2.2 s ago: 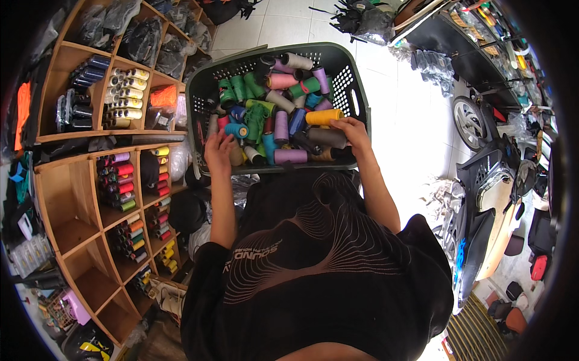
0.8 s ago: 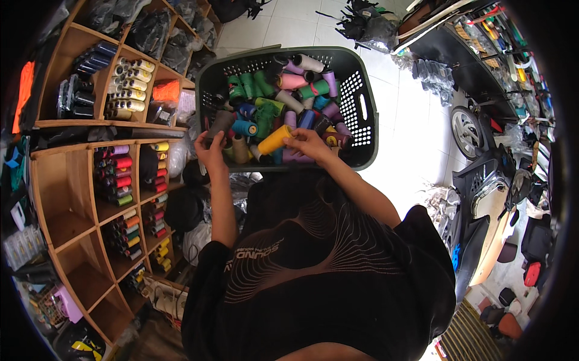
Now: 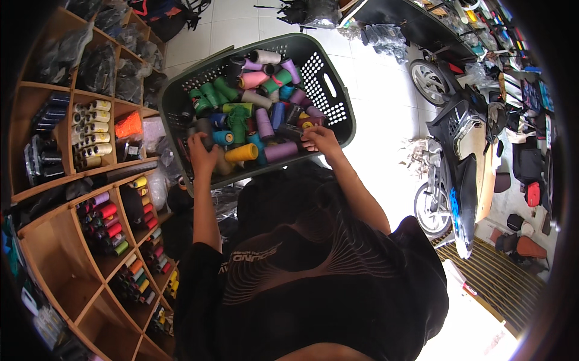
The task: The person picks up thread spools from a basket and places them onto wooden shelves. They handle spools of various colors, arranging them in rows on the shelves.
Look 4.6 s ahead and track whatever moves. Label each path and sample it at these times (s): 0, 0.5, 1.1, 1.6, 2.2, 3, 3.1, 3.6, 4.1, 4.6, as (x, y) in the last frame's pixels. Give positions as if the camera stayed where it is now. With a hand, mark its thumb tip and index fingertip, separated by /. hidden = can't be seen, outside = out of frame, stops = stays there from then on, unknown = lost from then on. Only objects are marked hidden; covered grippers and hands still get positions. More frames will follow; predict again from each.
lavender thread spool: (290, 71) (290, 71) (289, 67) (287, 66) (309, 95) (235, 246) (225, 246) (187, 242) (186, 285) (205, 304)
green thread spool: hidden hidden hidden hidden hidden hidden hidden (186, 223) (175, 219) (199, 271)
left hand: (215, 145)/(205, 135) (215, 165)/(205, 157) (310, 255)/(307, 258) (297, 235)/(294, 239) (273, 241)/(269, 240) (260, 237)/(241, 243) (250, 236)/(234, 242) (210, 237)/(206, 238) (201, 280)/(200, 283) (199, 288)/(192, 289)
right hand: (306, 132)/(303, 132) (303, 110)/(305, 108) (287, 82)/(289, 63) (286, 78)/(291, 59) (296, 103)/(309, 81) (243, 247)/(231, 227) (236, 248)/(224, 228) (189, 237)/(183, 213) (165, 217)/(168, 202) (194, 267)/(195, 265)

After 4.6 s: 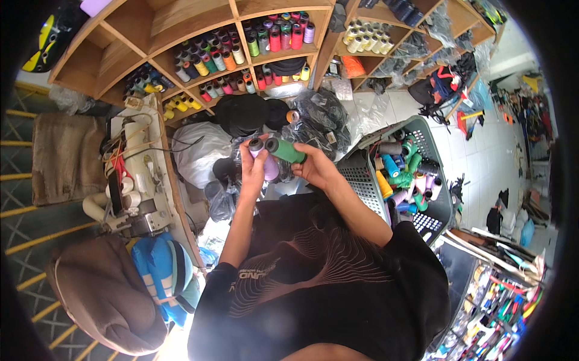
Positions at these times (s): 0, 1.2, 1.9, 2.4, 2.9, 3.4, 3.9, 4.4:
lavender thread spool: (265, 162) (261, 176) (247, 139) (260, 125) (277, 122) stops
green thread spool: (286, 151) (268, 123) (269, 128) (277, 117) (293, 115) (314, 53) (309, 36) (309, 35)
left hand: (266, 150)/(258, 139) (250, 161)/(255, 166) (243, 135)/(243, 135) (261, 121)/(252, 117) (278, 118)/(273, 116) (282, 115)/(274, 112) (280, 117)/(273, 113) (277, 116)/(274, 114)
right hand: (296, 147)/(291, 146) (269, 129)/(273, 138) (269, 134)/(271, 134) (275, 120)/(274, 121) (287, 118)/(294, 112) (309, 52)/(320, 50) (307, 38)/(317, 36) (307, 39)/(318, 37)

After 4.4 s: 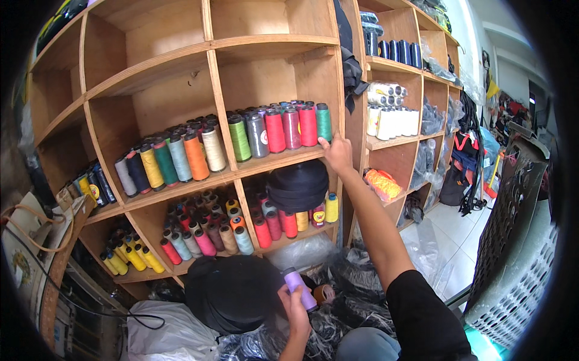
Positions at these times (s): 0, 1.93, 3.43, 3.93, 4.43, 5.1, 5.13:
lavender thread spool: (300, 290) (246, 145) stops
left hand: (299, 287)/(294, 285) (258, 162)/(238, 131) (168, 352)/(179, 359) unknown
right hand: (321, 139)/(335, 136) (315, 176)/(328, 148) (506, 295)/(485, 291) unknown

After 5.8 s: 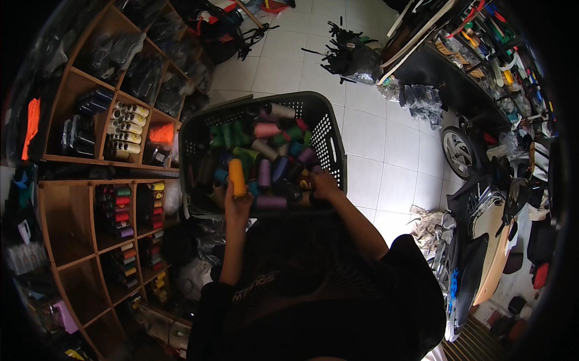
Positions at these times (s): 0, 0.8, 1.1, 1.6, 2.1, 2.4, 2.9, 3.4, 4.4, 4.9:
yellow thread spool: (237, 178) (252, 193) (257, 193) (251, 194) (238, 206) (235, 209) (235, 209) (235, 209) (244, 207) (250, 208)
maroon thread spool with yellow label: hidden (296, 160) (284, 163) (264, 182) (245, 190) (241, 194) (241, 193) (241, 193) (257, 193) (264, 198)
purple thread spool: hidden hidden hidden hidden hidden hidden hidden (296, 168) (284, 175) (274, 182)
left hand: (229, 184)/(237, 181) (261, 190)/(258, 186) (269, 184)/(265, 181) (263, 186)/(255, 177) (242, 195)/(237, 185) (238, 198)/(232, 189) (239, 198)/(233, 188) (241, 199)/(234, 189) (254, 200)/(249, 186) (260, 205)/(256, 187)
right hand: (313, 193)/(309, 174) (304, 164)/(306, 156) (285, 180)/(288, 167) (288, 171)/(293, 165) (311, 178)/(316, 169) (312, 182)/(314, 176) (309, 178)/(316, 168) (309, 171)/(316, 159) (274, 171)/(281, 157) (263, 183)/(271, 170)

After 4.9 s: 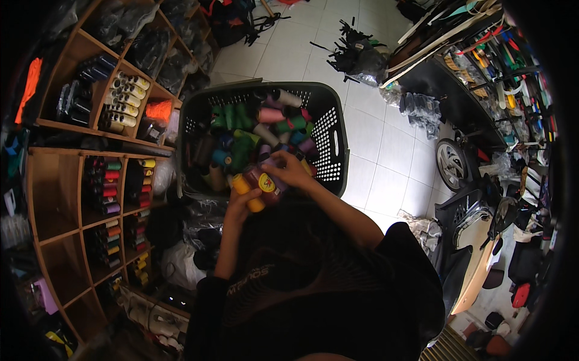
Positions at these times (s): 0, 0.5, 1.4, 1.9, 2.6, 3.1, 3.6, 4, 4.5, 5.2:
yellow thread spool: (248, 193) (231, 191) (267, 170) (263, 171) (249, 179) (244, 195) (221, 286) (241, 291) (221, 289) (226, 285)
maroon thread spool with yellow label: (262, 183) (240, 175) (280, 160) (310, 146) (317, 157) (317, 157) hidden hidden hidden hidden
purple thread spool: (274, 169) (307, 156) (307, 178) (323, 171) (325, 183) (316, 187) (315, 175) (317, 163) (258, 187) (160, 209)
left hand: (259, 190)/(255, 172) (239, 179)/(233, 167) (279, 160)/(277, 154) (271, 160)/(269, 157) (257, 169)/(257, 167) (254, 185)/(250, 181) (213, 277)/(214, 275) (248, 284)/(247, 287) (230, 283)/(228, 285) (232, 273)/(231, 278)
right hand: (263, 168)/(272, 157) (306, 138)/(301, 144) (293, 169)/(293, 163) (313, 153)/(314, 157) (324, 169)/(324, 170) (314, 178)/(314, 175) (308, 170)/(314, 164) (309, 162)/(329, 155) (245, 189)/(258, 175) (156, 217)/(159, 203)

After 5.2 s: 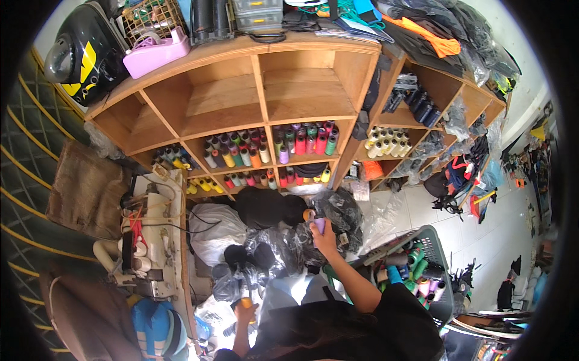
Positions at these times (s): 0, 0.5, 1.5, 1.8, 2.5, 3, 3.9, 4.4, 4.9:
yellow thread spool: (246, 306) (271, 252) (295, 184) (297, 154) stops
purple thread spool: (319, 227) (290, 233) (304, 215) (301, 214) (313, 205) (310, 151) stops
left hand: (258, 305)/(248, 303) (277, 255)/(270, 248) (298, 183)/(291, 174) (300, 154)/(292, 146) (295, 163)/(297, 155) (293, 166)/(298, 156) (293, 189)/(296, 180) (264, 282)/(265, 275) (281, 281)/(282, 278)
right hand: (312, 226)/(322, 221) (290, 231)/(291, 229) (299, 216)/(307, 210) (297, 215)/(304, 209) (314, 204)/(316, 196) (306, 145)/(317, 139) (305, 152)/(318, 144) (309, 237)/(315, 232) (305, 257)/(309, 257)

